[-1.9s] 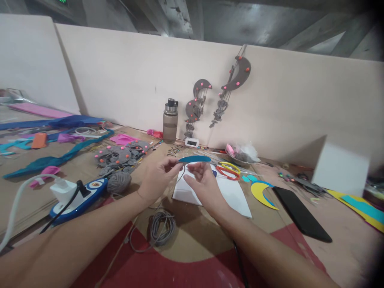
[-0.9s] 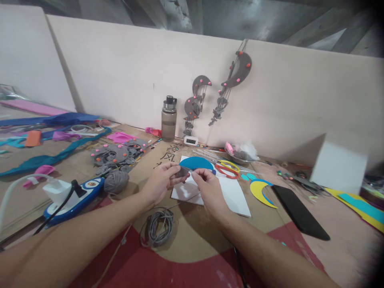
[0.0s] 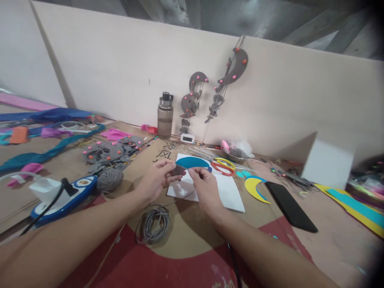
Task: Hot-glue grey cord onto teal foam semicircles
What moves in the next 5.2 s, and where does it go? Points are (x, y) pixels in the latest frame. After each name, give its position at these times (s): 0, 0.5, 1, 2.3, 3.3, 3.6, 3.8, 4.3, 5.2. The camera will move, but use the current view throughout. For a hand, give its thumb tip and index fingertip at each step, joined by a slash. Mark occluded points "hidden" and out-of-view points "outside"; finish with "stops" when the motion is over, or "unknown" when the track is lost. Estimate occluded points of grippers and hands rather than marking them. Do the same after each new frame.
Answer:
teal foam crescent: (191, 162) (191, 163) (193, 163) (192, 165) (192, 164) (192, 165) (192, 164) (176, 161) (179, 158)
left hand: (179, 165)/(176, 166) (178, 165)/(175, 167) (179, 166)/(178, 168) (179, 167)/(178, 168) (176, 165)/(177, 165) (178, 168)/(177, 168) (184, 173)/(181, 170) (184, 173)/(183, 176) (183, 171)/(178, 170)
right hand: (191, 169)/(189, 172) (191, 169)/(189, 172) (188, 171)/(187, 174) (189, 170)/(188, 174) (188, 171)/(187, 174) (188, 171)/(188, 175) (190, 171)/(189, 174) (185, 175)/(183, 174) (191, 172)/(194, 168)

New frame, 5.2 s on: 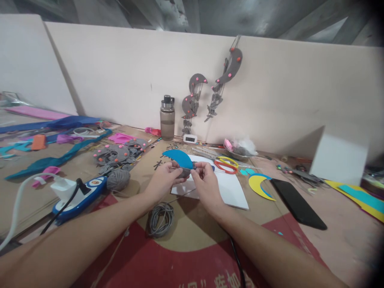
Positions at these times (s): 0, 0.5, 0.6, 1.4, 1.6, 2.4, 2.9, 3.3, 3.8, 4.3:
teal foam crescent: (181, 158) (182, 159) (182, 159) (181, 157) (180, 157) (167, 153) (161, 149) (158, 147) (156, 145) (155, 145)
loose coil of grey cord: (161, 219) (160, 219) (161, 219) (160, 220) (160, 219) (159, 213) (167, 217) (172, 224) (164, 236) (218, 253)
left hand: (185, 169)/(180, 169) (186, 170)/(182, 170) (186, 169)/(181, 170) (183, 168)/(180, 169) (182, 168)/(178, 170) (171, 162)/(166, 163) (165, 158)/(161, 157) (162, 154)/(159, 154) stops
right hand: (193, 171)/(195, 166) (196, 167)/(198, 166) (196, 168)/(198, 166) (194, 169)/(192, 171) (193, 170)/(191, 172) (184, 184)/(181, 181) (178, 189)/(172, 185) (211, 157)/(202, 147) (225, 179)/(198, 155) (317, 133)/(271, 109)

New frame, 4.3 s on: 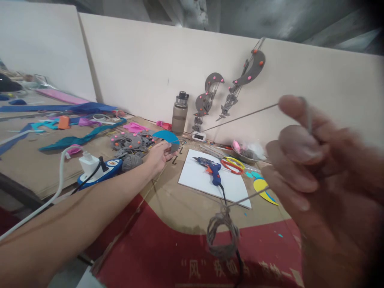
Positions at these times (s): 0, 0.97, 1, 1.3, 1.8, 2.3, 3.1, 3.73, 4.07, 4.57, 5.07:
teal foam crescent: (168, 137) (172, 137) (172, 136) (173, 136) (173, 137) (177, 141) (179, 142) (177, 141) (176, 140) (175, 138) (172, 137)
blue hot glue gun: (211, 167) (209, 166) (210, 166) (214, 158) (208, 154) (201, 158) (199, 159) (201, 158) (202, 158) (205, 156) (209, 159)
loose coil of grey cord: (222, 236) (209, 250) stops
left hand: (171, 145)/(169, 144) (176, 144)/(171, 147) (176, 144)/(171, 147) (177, 144)/(174, 148) (179, 146)/(175, 149) (181, 151)/(179, 153) (184, 152)/(181, 153) (182, 150)/(179, 152) (181, 149)/(178, 151) (179, 148)/(176, 150) (177, 146)/(174, 148)
right hand: (334, 129)/(295, 105) (211, 173)/(219, 174) (212, 174)/(218, 174) (214, 166)/(216, 169) (203, 164)/(204, 157) (199, 169)/(197, 166) (197, 170)/(196, 168) (199, 168)/(198, 167) (199, 168)/(199, 165) (201, 167)/(201, 163) (210, 165)/(213, 168)

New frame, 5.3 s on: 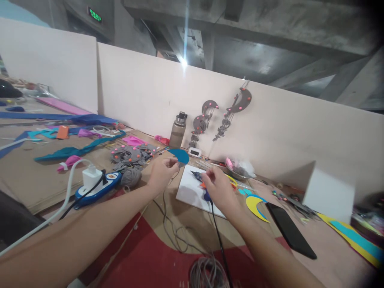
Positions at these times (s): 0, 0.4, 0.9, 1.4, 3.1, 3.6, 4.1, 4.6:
teal foam crescent: (179, 155) (181, 155) (179, 156) (181, 157) (187, 160) (186, 160) (193, 165) (190, 164)
left hand: (179, 164)/(179, 164) (179, 165)/(180, 164) (182, 166)/(179, 167) (183, 167)/(178, 168) (192, 174)/(187, 168) (192, 172)/(186, 168) (187, 169)/(185, 172) (185, 167)/(182, 167)
right hand: (202, 173)/(205, 177) (183, 168)/(186, 169) (192, 168)/(192, 171) (193, 169)/(191, 169) unknown

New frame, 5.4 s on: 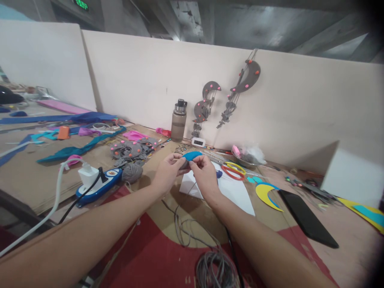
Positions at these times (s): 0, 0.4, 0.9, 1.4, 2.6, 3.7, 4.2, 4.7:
teal foam crescent: (191, 156) (192, 154) (193, 154) (195, 154) (199, 153) (197, 155) (195, 156) (183, 153)
left hand: (188, 158)/(183, 160) (183, 155)/(179, 156) (183, 157)/(180, 157) (182, 155)/(188, 156) (186, 158)/(188, 162) (185, 159)/(185, 160) (194, 173)/(195, 164) (188, 165)/(185, 167)

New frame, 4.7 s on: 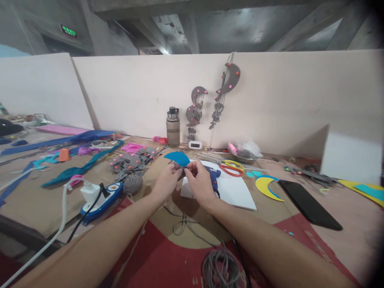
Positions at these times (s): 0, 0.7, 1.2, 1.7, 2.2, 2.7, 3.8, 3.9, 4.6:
teal foam crescent: (179, 158) (173, 155) (170, 155) (178, 158) (175, 159) (184, 156) stops
blue hot glue gun: (213, 174) (213, 174) (207, 169) (208, 161) (209, 149) (218, 158) (205, 168) stops
left hand: (185, 170)/(182, 172) (180, 164)/(179, 166) (177, 163)/(176, 164) (184, 167)/(183, 170) (182, 169)/(179, 172) (193, 161)/(191, 164) (191, 165)/(188, 168) stops
right hand: (187, 170)/(187, 168) (186, 170)/(184, 173) (213, 171)/(216, 177) unknown

